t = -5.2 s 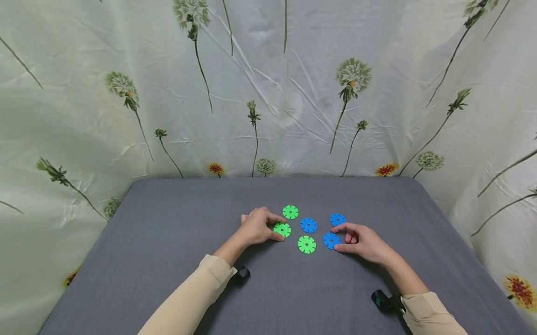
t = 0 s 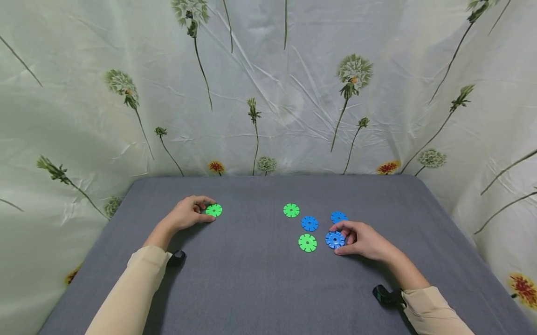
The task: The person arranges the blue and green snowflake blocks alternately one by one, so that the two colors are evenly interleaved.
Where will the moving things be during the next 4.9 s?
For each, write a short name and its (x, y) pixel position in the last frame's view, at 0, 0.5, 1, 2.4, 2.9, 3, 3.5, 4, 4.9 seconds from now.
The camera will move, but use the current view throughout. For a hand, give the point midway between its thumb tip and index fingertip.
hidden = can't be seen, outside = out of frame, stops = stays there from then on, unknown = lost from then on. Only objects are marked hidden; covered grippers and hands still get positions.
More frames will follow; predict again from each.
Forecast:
blue snowflake block: (336, 240) (335, 239) (338, 233) (254, 209) (241, 210) (240, 210) (237, 210) stops
right hand: (330, 244) (330, 244) (333, 237) (248, 212) (235, 213) (234, 213) (230, 212) stops

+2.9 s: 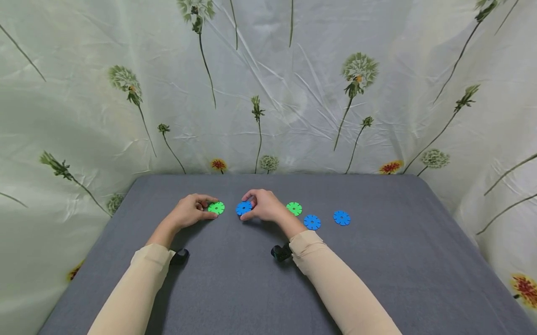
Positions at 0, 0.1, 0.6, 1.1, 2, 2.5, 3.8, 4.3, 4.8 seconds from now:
right hand: (238, 212) (237, 212) (232, 210) (231, 210) (231, 209) (230, 210) (230, 210) (243, 203) (275, 210)

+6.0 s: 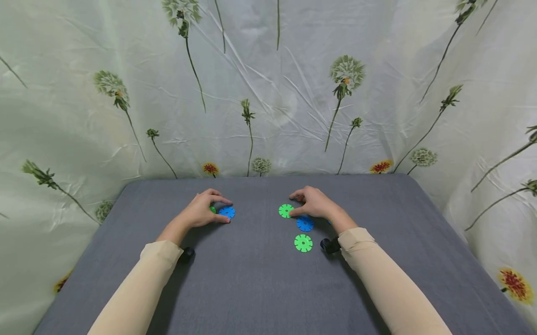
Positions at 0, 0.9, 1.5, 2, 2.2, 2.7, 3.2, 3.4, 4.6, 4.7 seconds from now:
green snowflake block: (286, 211) (286, 210) (286, 210) (286, 210) (286, 209) (285, 209) (285, 208) (285, 209) (255, 213) (253, 213)
right hand: (287, 207) (284, 209) (282, 211) (282, 211) (281, 211) (281, 211) (280, 212) (280, 212) (250, 215) (248, 215)

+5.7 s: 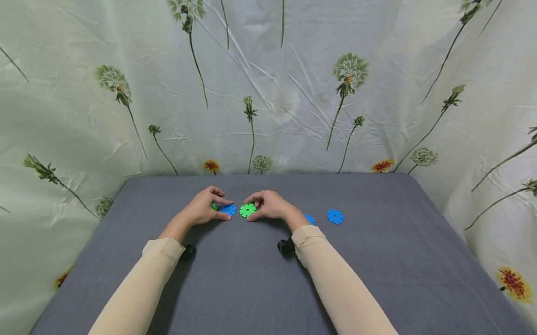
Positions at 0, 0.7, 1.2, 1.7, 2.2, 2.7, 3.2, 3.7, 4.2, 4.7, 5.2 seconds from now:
left hand: (229, 210) (229, 211) (229, 211) (232, 212) (244, 211) stops
right hand: (242, 212) (242, 212) (242, 211) (262, 204) (295, 216) (300, 222) (301, 224) (303, 223) (303, 223) (303, 223) (297, 219)

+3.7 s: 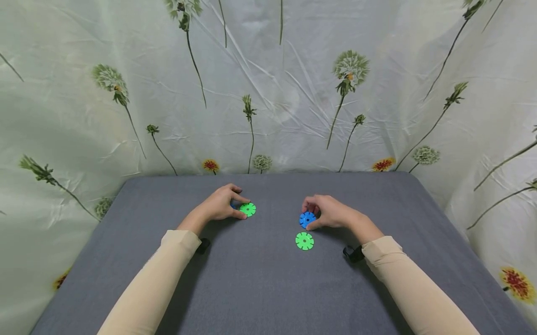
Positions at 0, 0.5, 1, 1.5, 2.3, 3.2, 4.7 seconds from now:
blue snowflake block: (308, 220) (308, 219) (309, 218) (303, 215) (292, 212) (274, 209) (268, 210)
right hand: (303, 223) (303, 223) (303, 223) (297, 219) (285, 215) (267, 212) (260, 213)

